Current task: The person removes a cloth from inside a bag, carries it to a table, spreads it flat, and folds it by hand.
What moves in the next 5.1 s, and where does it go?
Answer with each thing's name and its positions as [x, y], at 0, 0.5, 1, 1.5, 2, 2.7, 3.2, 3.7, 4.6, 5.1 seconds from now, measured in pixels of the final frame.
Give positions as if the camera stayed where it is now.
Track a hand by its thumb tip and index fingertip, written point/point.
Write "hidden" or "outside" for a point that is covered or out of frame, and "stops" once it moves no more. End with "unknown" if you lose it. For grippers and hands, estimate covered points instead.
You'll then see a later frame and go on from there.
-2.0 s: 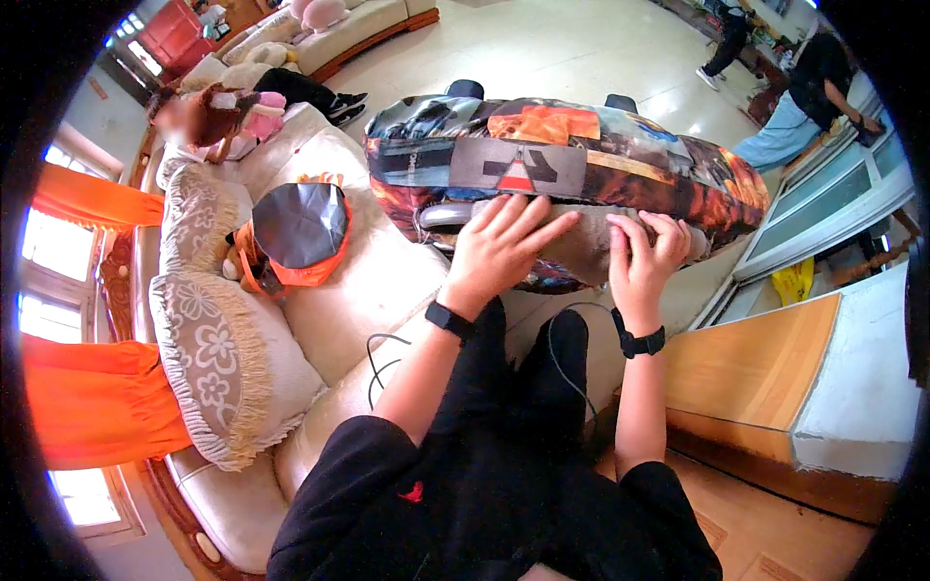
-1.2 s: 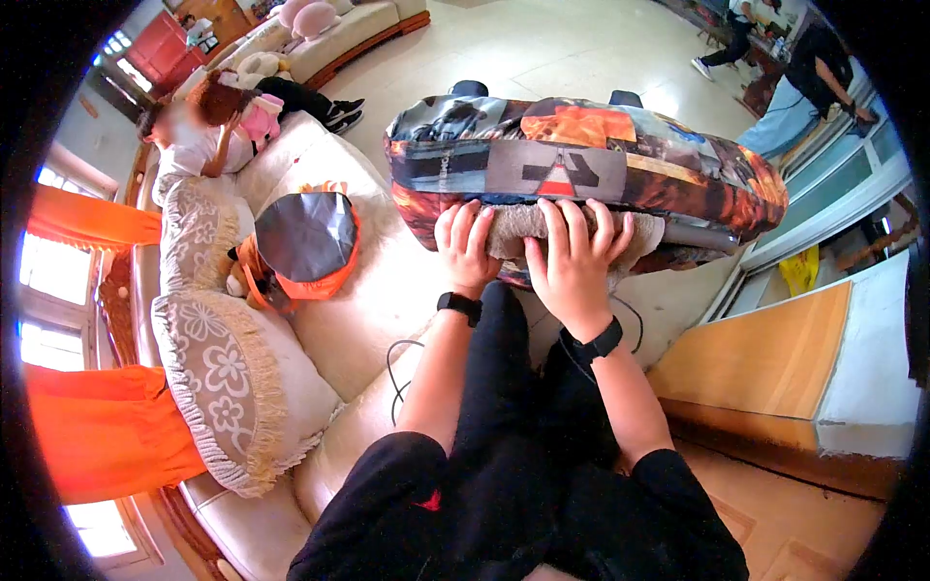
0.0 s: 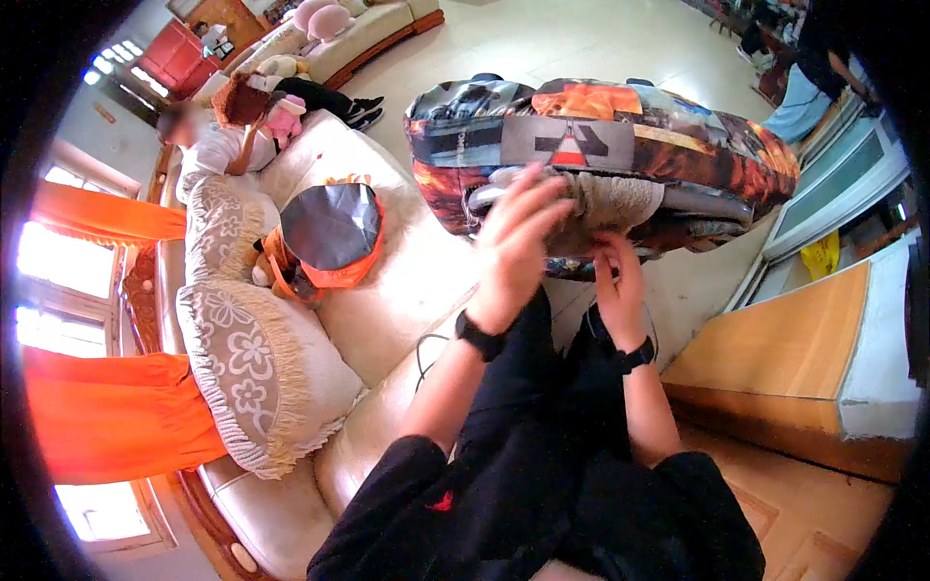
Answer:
gray-brown towel: [593, 208] [593, 217] [588, 226] [585, 244] [588, 253] [603, 305] [612, 346] [591, 239] [545, 188] [648, 184]
left hand: [537, 220]/[565, 199] [587, 329]/[615, 329] [557, 330]/[572, 338] [557, 284]/[561, 261] [591, 341]/[588, 318] [601, 334]/[607, 313] [609, 414]/[587, 378] [510, 236]/[507, 230] [488, 186]/[487, 168] [633, 181]/[619, 185]
right hand: [600, 256]/[601, 236] [598, 256]/[598, 240] [592, 258]/[563, 243] [597, 299]/[572, 294] [613, 328]/[605, 323] [635, 331]/[629, 322] [597, 338]/[603, 299] [694, 285]/[702, 258] [536, 207]/[541, 175] [659, 198]/[668, 171]

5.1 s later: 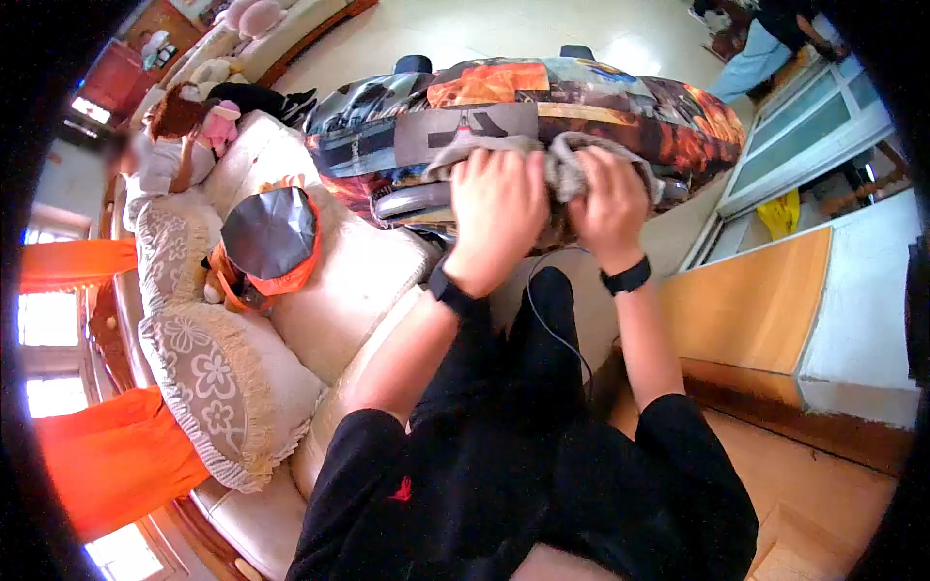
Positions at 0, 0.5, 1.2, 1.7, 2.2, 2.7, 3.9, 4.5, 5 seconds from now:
gray-brown towel: [555, 168] [569, 182] [418, 187] [430, 206] [449, 231] [469, 224] hidden [569, 256] [502, 254]
left hand: [537, 168]/[523, 173] [544, 206]/[539, 193] [380, 196]/[391, 193] [385, 218]/[393, 208] [444, 282]/[443, 265] [482, 268]/[479, 263] [634, 212]/[621, 212] [558, 232]/[550, 236] [442, 235]/[442, 254]
right hand: [569, 182]/[578, 151] [607, 194]/[617, 161] [407, 199]/[417, 167] [427, 253]/[435, 236] [484, 227]/[505, 195] [494, 230]/[500, 229] [596, 257]/[593, 248] [585, 287]/[583, 278] [553, 297]/[562, 274]

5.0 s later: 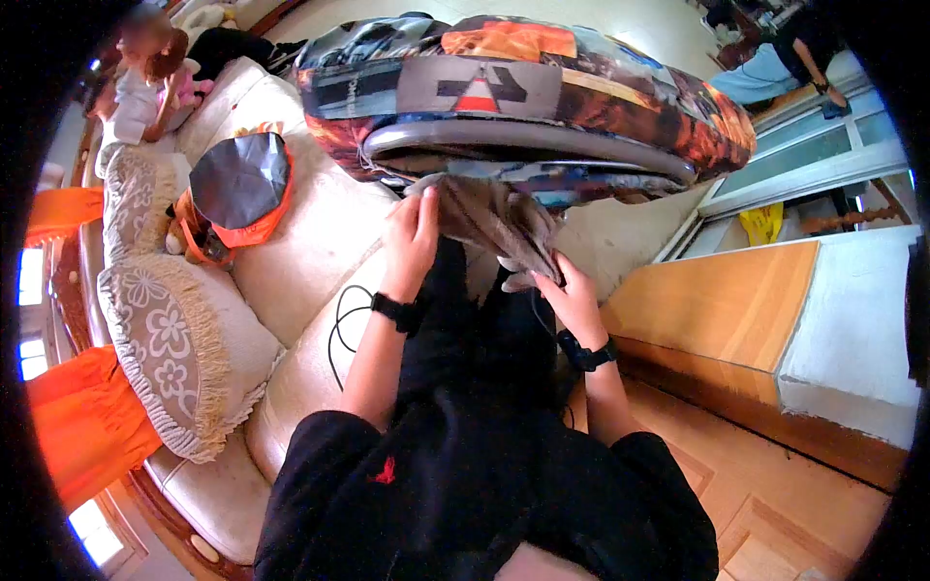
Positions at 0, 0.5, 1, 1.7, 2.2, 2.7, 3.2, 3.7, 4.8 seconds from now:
gray-brown towel: [491, 221] [458, 213] [467, 220] [473, 134] [473, 130] [470, 129] [461, 148] [574, 175] [473, 221]
chair with colorful patterned cover: [519, 93] [519, 93] [519, 93] [519, 93] [519, 93] [519, 93] [519, 93] [519, 93] [469, 140]
left hand: [431, 193]/[428, 214] [357, 193]/[365, 208] [359, 192]/[367, 178] [428, 153]/[406, 117] [452, 140]/[436, 133] [448, 153]/[451, 121] [434, 207]/[448, 170] [486, 221]/[513, 187] [384, 189]/[393, 170]
right hand: [538, 273]/[548, 250] [556, 234]/[574, 202] [623, 223]/[629, 213] [526, 162]/[561, 110] [496, 142]/[509, 131] [490, 149]/[505, 136] [506, 149]/[490, 116] [642, 189]/[666, 145] [560, 270]/[600, 255]

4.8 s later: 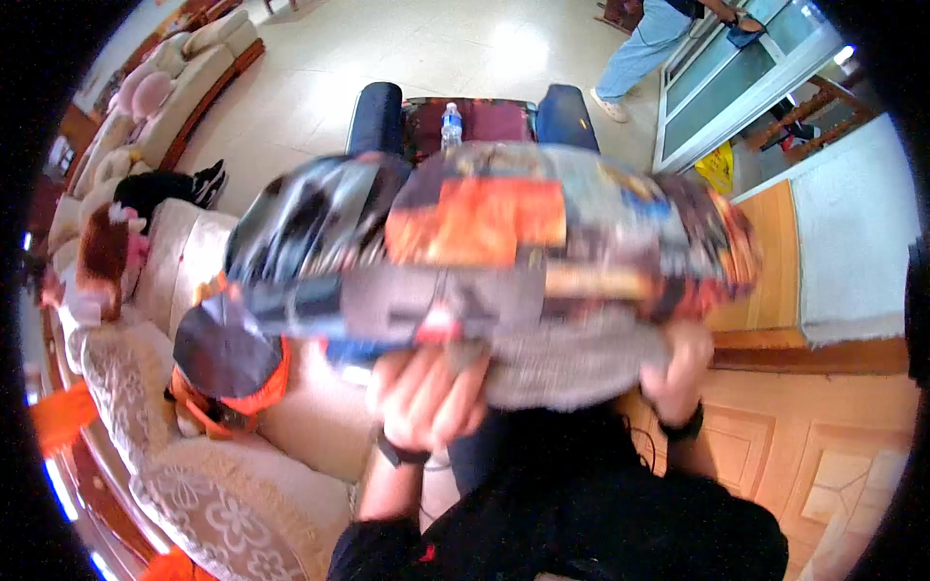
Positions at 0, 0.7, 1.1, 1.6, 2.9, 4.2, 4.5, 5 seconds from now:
gray-brown towel: [564, 363] [407, 108] [401, 98] [364, 65] outside outside outside outside
chair with colorful patterned cover: [491, 254] [434, 100] [435, 96] [433, 74] [576, 6] [565, 3] stops
left hand: [484, 381]/[481, 356] [337, 92]/[334, 97] [338, 80]/[339, 81] [325, 22]/[328, 21] outside outside outside outside
right hand: [634, 359]/[662, 332] [468, 143]/[497, 133] [497, 123]/[489, 108] [424, 135]/[422, 121] outside outside outside outside

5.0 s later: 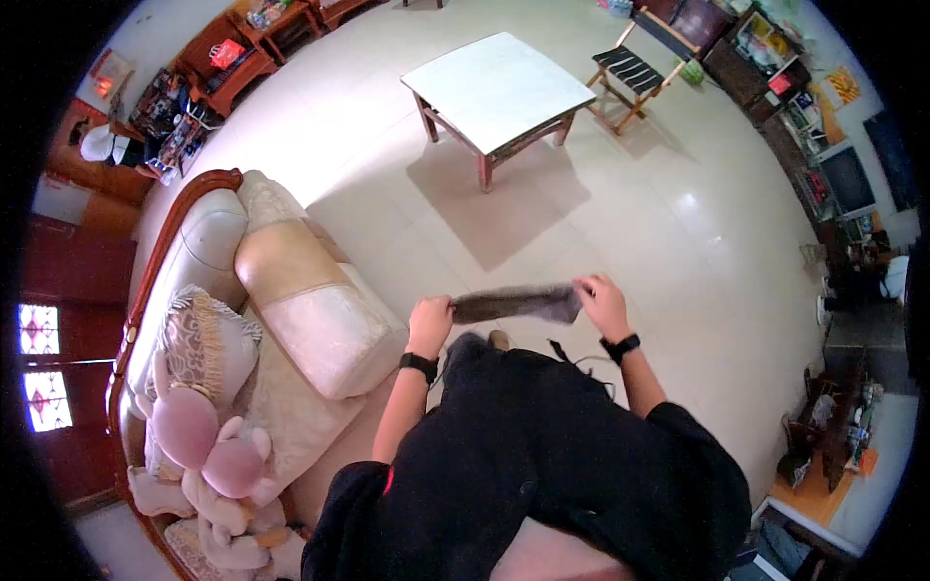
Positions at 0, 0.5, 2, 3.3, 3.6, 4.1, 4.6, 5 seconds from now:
gray-brown towel: [516, 304] [514, 137] [570, 57] [558, 72] [550, 76] [559, 84] [564, 85] [554, 82]
left hand: [449, 308]/[447, 307] [448, 164]/[451, 164] [576, 92]/[572, 97] [591, 90]/[593, 95] [568, 93]/[560, 101] [569, 92]/[561, 92] [581, 96]/[574, 95] [574, 95]/[565, 95]
right hand: [580, 291]/[578, 283] [560, 129]/[557, 129] [585, 29]/[583, 31] [548, 46]/[546, 47] [538, 60]/[524, 57] [542, 68]/[532, 68] stops

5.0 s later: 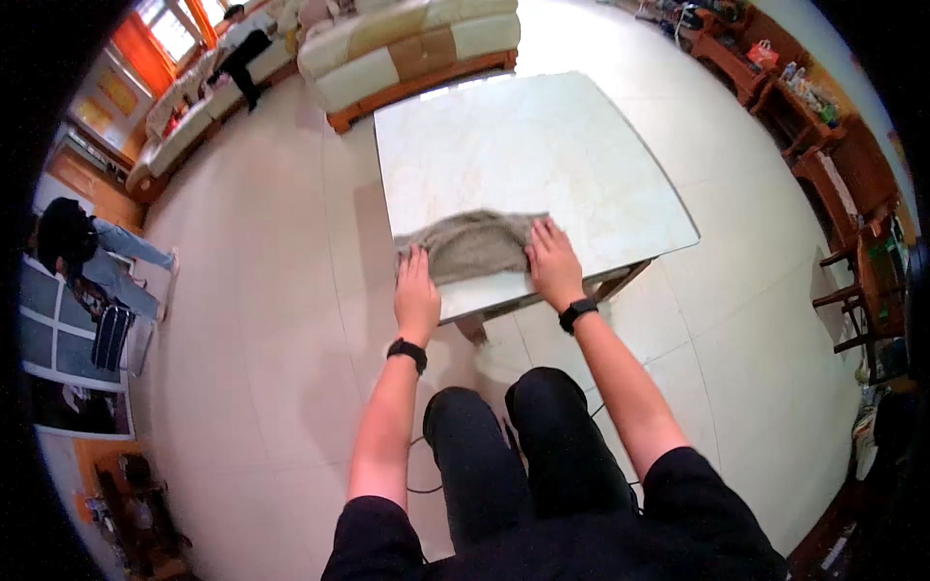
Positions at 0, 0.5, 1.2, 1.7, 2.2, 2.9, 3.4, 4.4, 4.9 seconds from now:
gray-brown towel: [474, 245] [489, 260] [484, 263] [478, 256] [473, 268] [476, 270] [482, 262] stops
left hand: [429, 279]/[427, 251] [453, 305]/[437, 274] [463, 315]/[440, 266] [458, 330]/[441, 254] [473, 345]/[435, 273] [433, 326]/[433, 297] [439, 313]/[435, 288] [451, 310]/[439, 287] [443, 313]/[437, 292]
right hand: [530, 250]/[536, 230] [550, 259]/[563, 237] [533, 265]/[558, 231] [521, 255]/[545, 223] [521, 263]/[538, 228] [521, 277]/[537, 234] [540, 293]/[538, 224] [542, 285]/[537, 224] [564, 263]/[540, 234]

